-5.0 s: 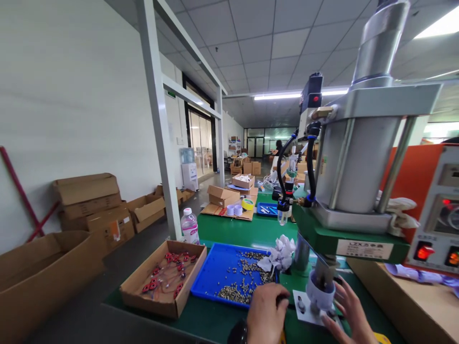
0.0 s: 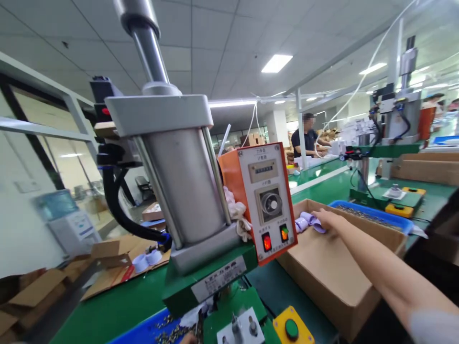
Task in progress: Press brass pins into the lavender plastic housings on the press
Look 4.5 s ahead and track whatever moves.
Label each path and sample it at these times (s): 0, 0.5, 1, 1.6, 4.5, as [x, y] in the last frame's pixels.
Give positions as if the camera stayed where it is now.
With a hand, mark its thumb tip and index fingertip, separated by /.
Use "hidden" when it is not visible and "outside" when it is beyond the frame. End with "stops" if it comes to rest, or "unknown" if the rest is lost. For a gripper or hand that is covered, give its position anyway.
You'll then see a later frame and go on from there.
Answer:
lavender plastic housing: [318, 224] [321, 232] [325, 243] [251, 302] [238, 329]

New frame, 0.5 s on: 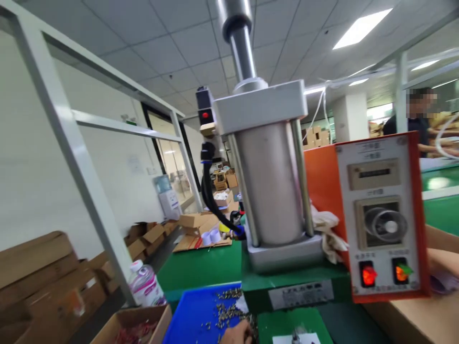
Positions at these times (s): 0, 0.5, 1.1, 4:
lavender plastic housing: [449, 272] outside [319, 317] [299, 334]

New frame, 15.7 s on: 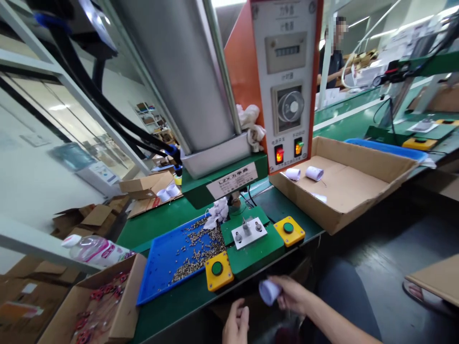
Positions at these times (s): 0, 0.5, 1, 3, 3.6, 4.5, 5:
lavender plastic housing: [270, 291] [278, 283] [286, 308] hidden hidden hidden hidden
lavender plastic housing: [314, 173] [314, 173] [314, 173] hidden [241, 219] [243, 224] [242, 227]
right hand: [264, 281]/[265, 290] [273, 273]/[271, 269] [287, 310]/[270, 295] unknown

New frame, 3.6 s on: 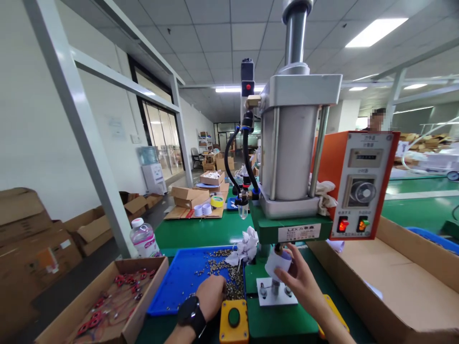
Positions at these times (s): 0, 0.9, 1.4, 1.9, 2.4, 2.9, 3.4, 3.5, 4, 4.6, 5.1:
lavender plastic housing: [278, 264] [278, 270] [278, 274] [278, 274] [277, 267] [279, 267] [278, 269] [278, 269] [278, 269] [278, 269] [284, 262]
left hand: [219, 298]/[224, 298] [228, 294]/[233, 299] unknown
right hand: [277, 269]/[282, 247] [276, 282]/[280, 255] [307, 305]/[304, 280] [314, 307]/[311, 285] [273, 280]/[276, 254] [273, 280]/[276, 253] [302, 293]/[298, 273] [317, 307]/[313, 294] [327, 326]/[322, 308] [318, 314]/[314, 297] [280, 269]/[296, 245]

